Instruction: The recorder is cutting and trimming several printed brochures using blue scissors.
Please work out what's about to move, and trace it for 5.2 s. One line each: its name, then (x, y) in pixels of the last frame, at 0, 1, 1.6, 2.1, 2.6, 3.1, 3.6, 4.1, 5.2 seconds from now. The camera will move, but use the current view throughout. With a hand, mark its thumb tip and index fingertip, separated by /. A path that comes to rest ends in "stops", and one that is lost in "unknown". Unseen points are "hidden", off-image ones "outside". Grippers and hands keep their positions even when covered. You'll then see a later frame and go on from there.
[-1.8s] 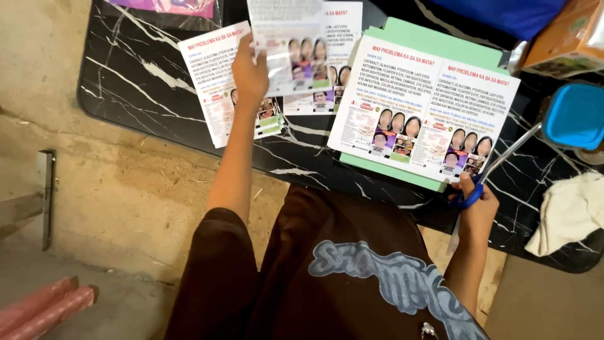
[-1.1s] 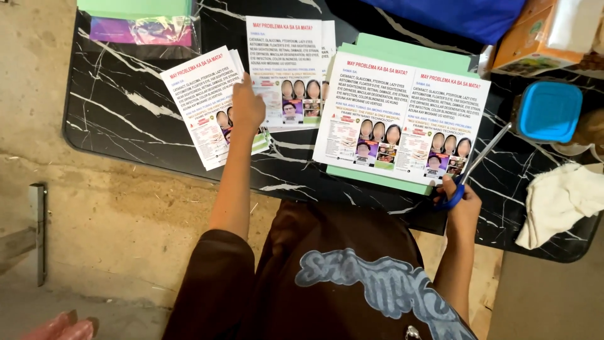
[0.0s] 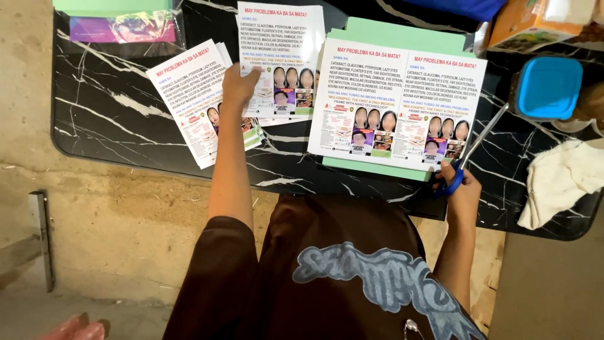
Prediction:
stack of glossy cut brochures: (280, 60) (282, 55) (284, 53) (288, 53) (285, 52) (288, 52) stops
left hand: (259, 69)/(255, 74) (257, 62)/(238, 58) (269, 65)/(257, 62) (275, 59)/(257, 55) (272, 59)/(258, 55) (272, 55)/(259, 55) (271, 53)/(262, 57) (268, 49)/(261, 55) (276, 42)/(262, 44)

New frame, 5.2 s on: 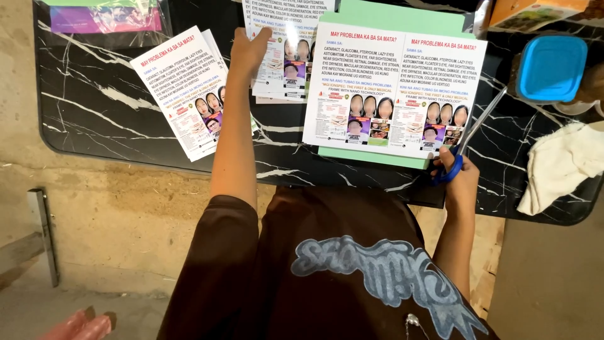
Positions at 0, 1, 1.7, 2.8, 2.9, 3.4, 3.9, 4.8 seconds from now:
stack of glossy cut brochures: (285, 40) (270, 40) (280, 40) (280, 43) (279, 41) (280, 40) stops
left hand: (268, 31)/(254, 33) (253, 55)/(226, 40) (269, 63)/(233, 43) (268, 43)/(255, 48) (271, 43)/(245, 47) (265, 36)/(241, 40) (268, 37)/(247, 47) (270, 33)/(249, 38)

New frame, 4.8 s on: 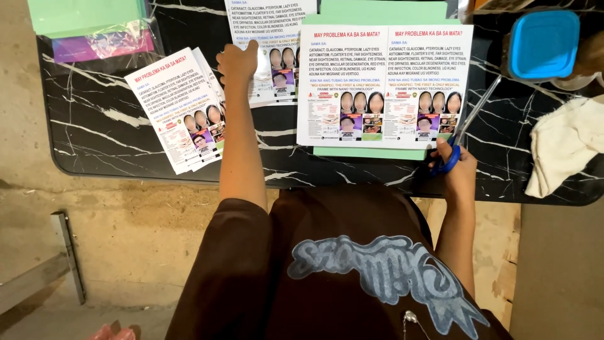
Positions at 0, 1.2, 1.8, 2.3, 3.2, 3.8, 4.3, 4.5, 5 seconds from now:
stack of glossy cut brochures: (269, 44) (259, 76) (237, 40) (248, 40) (269, 41) (384, 71) (381, 67) (385, 64) (379, 65)
blue-handled scissors: (462, 133) (458, 132) (459, 131) (457, 132) (423, 113) (408, 128) stops
left hand: (255, 42)/(237, 50) (227, 73)/(228, 64) (235, 65)/(226, 54) (226, 52)/(225, 45) (238, 49)/(229, 30) (347, 75)/(341, 45) (346, 72)/(334, 52) (346, 72)/(333, 48) (344, 67)/(329, 40)
right hand: (441, 141)/(437, 148) (440, 138)/(437, 146) (440, 139)/(437, 146) (439, 138)/(437, 146) (434, 141)/(443, 136) (401, 82)/(413, 60) (390, 80)/(416, 60) (400, 78)/(419, 65) (395, 79)/(415, 58)

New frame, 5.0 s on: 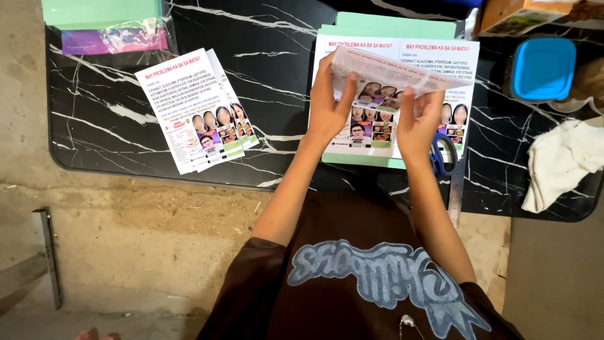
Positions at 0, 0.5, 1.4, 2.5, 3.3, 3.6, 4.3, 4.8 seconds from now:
stack of glossy cut brochures: (390, 77) (402, 69) (253, 71) (269, 74) stops
stack of glossy cut brochures: (186, 110) (186, 110) (186, 110) (186, 110) (189, 108) (196, 110) (183, 116) (148, 131)
left hand: (356, 78)/(342, 51) (345, 81)/(339, 66) (239, 98)/(229, 91) (227, 100)/(216, 95) (198, 123)/(167, 126) (216, 121)/(158, 119) (210, 118)/(157, 119) (166, 126)/(138, 112)
right hand: (405, 92)/(425, 72) (408, 89)/(436, 70) (383, 121)/(396, 94) (392, 130)/(395, 112) (428, 130)/(429, 117) (425, 130)/(426, 119) (421, 125)/(421, 113) (427, 121)/(426, 109)

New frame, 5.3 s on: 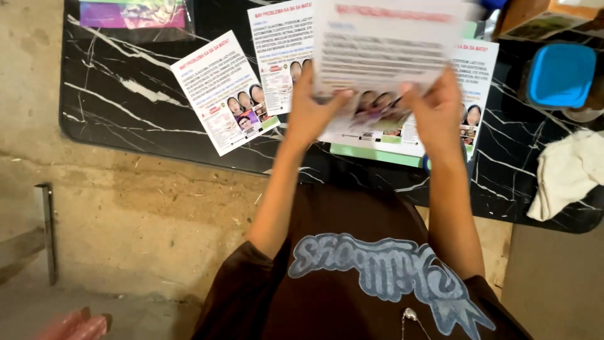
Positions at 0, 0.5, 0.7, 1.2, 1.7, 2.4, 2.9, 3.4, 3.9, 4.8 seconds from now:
stack of glossy cut brochures: (382, 66) (427, 89) (414, 83) (411, 80) (402, 111) (418, 81) (425, 77) (421, 80) (415, 83) (417, 105)
single cut brochure: (225, 93) (225, 93) (225, 93) (225, 93) (225, 93) (225, 93) (225, 93) (210, 105) (186, 101) hidden
left hand: (352, 98)/(339, 65) (397, 94)/(364, 44) (383, 106)/(347, 52) (363, 98)/(346, 64) (360, 101)/(352, 69) (371, 98)/(363, 76) (354, 102)/(340, 75) (216, 123)/(155, 117) (180, 112)/(174, 99) (372, 99)/(365, 84)
right hand: (402, 92)/(412, 65) (428, 97)/(470, 70) (419, 103)/(457, 78) (417, 104)/(432, 88) (409, 105)/(436, 77) (427, 102)/(442, 90) (428, 103)/(438, 89) (425, 107)/(434, 91) (424, 110)/(430, 87) (417, 109)/(446, 90)

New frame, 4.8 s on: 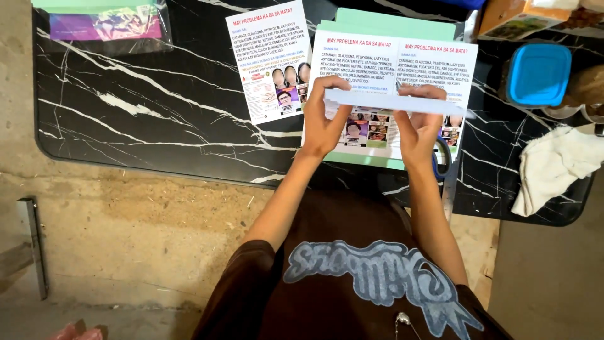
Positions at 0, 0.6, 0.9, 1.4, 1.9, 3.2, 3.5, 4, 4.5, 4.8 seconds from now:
stack of glossy cut brochures: (392, 102) (391, 101) (399, 93) (393, 88) (385, 63) (188, 105) (191, 110) (199, 105) stops
blue-handled scissors: (437, 147) (437, 147) (437, 147) (437, 147) (437, 147) (437, 147) (437, 147) (435, 134) (437, 145) (505, 139)
uncut double brochure sheet: (390, 97) (390, 97) (390, 97) (390, 97) (390, 97) (390, 97) (390, 97) (390, 97) (394, 93) (403, 64)
left hand: (349, 98)/(341, 84) (355, 104)/(337, 64) (365, 100)/(350, 61) (350, 93)/(342, 65) (328, 89)/(318, 73) (182, 129)/(155, 128) (206, 120)/(169, 125) (342, 123)/(313, 90) (330, 117)/(312, 93) (329, 99)/(322, 90)
right hand: (394, 106)/(421, 86) (405, 105)/(435, 80) (411, 99)/(424, 84) (399, 98)/(417, 76) (395, 91)/(411, 66) (415, 121)/(424, 103) (430, 153)/(446, 137) (421, 158)/(449, 137) (435, 169)/(436, 142) (447, 167)/(477, 137)

